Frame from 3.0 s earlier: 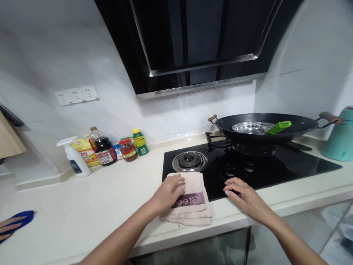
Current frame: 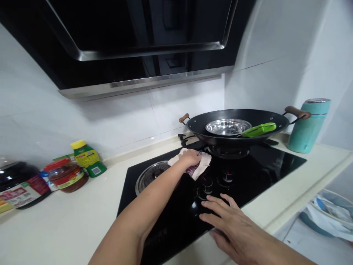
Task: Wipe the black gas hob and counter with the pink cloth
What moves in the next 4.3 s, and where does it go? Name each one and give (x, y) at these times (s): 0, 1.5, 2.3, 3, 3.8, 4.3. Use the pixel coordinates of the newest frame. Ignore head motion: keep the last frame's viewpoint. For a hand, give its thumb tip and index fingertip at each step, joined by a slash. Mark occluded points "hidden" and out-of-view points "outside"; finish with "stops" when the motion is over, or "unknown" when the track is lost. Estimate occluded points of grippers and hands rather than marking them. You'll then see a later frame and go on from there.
pink cloth with purple stripe: hidden (191, 189) (143, 205) (141, 179) (178, 235) (199, 258)
right hand: (217, 233)/(198, 221) (217, 224)/(212, 219) (219, 239)/(215, 226) unknown

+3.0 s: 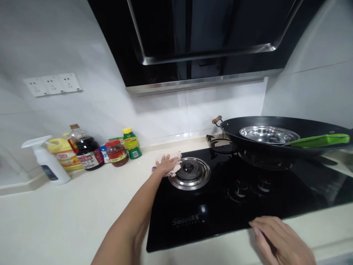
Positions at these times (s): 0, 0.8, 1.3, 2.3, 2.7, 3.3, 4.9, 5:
pink cloth with purple stripe: (170, 166) (211, 219) (233, 243) (215, 184) (215, 182) (254, 249) (292, 237) (274, 242)
left hand: (178, 162)/(174, 158) (241, 236)/(229, 205) outside/(264, 239) (140, 261)/(146, 238) (138, 256)/(143, 234) (140, 258)/(144, 237) (139, 261)/(143, 238) (139, 261)/(143, 238)

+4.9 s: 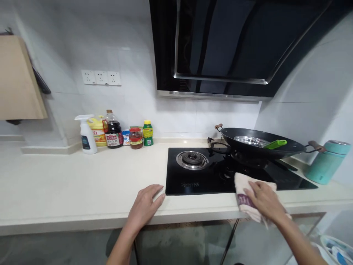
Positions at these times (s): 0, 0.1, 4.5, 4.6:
pink cloth with purple stripe: (255, 199) (243, 200) (106, 190) (119, 179)
left hand: (163, 195)/(163, 187) (163, 195)/(163, 187) (127, 175)/(124, 168) (137, 166)/(135, 162)
right hand: (246, 189)/(247, 183) (234, 191)/(236, 182) unknown

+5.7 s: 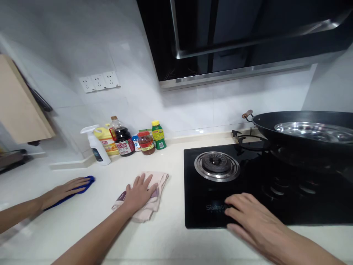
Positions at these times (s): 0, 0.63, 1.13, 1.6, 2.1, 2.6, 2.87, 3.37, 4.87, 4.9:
pink cloth with purple stripe: (143, 197) (158, 160) (173, 161) (171, 215) (195, 215) (185, 167) (185, 155) (203, 149) (222, 228) (222, 228)
left hand: (154, 185)/(151, 176) (169, 153)/(162, 150) (183, 154)/(178, 151) (188, 208)/(187, 191) (207, 221)/(211, 200) (194, 158)/(191, 154) (195, 148)/(189, 144) (212, 150)/(211, 146) (251, 240)/(245, 200) (250, 238)/(245, 204)
right hand: (230, 224)/(228, 218) (206, 221)/(203, 211) (212, 215)/(208, 206) (212, 194)/(215, 200) (222, 179)/(225, 190) (211, 198)/(217, 205) (203, 212)/(216, 214) (201, 214)/(212, 216) (218, 188)/(215, 193) (218, 188)/(215, 192)

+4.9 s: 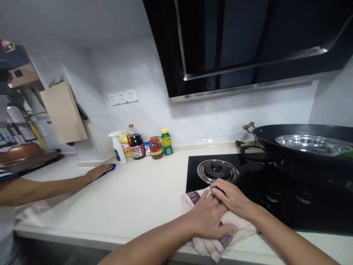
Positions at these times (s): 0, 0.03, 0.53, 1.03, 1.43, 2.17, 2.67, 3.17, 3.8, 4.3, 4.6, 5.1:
pink cloth with purple stripe: (215, 222) (215, 223) (206, 220) (185, 188) (189, 167) (221, 157) (238, 162) (239, 163) (233, 159) (240, 164) (245, 176) (226, 191)
left hand: (239, 234)/(237, 202) (238, 232)/(237, 204) (187, 176)/(190, 183) (182, 181)/(186, 175) (183, 185)/(185, 179) (183, 187)/(185, 184) (182, 185)/(184, 183) (182, 187)/(184, 185) (183, 193)/(187, 190) stops
right hand: (214, 189)/(212, 193) (214, 188)/(212, 193) (205, 233)/(196, 204) (181, 193)/(177, 182) (186, 167)/(185, 162) (221, 160)/(222, 156) (232, 167)/(234, 162) (232, 165)/(235, 161) (230, 161)/(232, 156) (234, 167)/(237, 162) (236, 174)/(241, 169) (217, 189)/(225, 188)

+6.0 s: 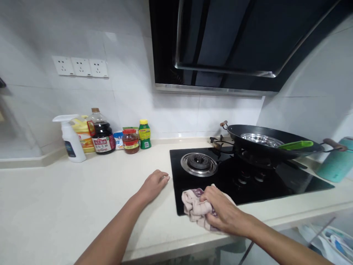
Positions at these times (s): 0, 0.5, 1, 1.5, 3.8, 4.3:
pink cloth with purple stripe: (204, 208) (220, 195) (167, 226) (213, 222) (214, 153) (206, 152)
right hand: (211, 216)/(203, 208) (213, 193)/(207, 179) (168, 243)/(153, 229) (222, 236)/(209, 224) (209, 151)/(210, 147) (203, 153)/(205, 149)

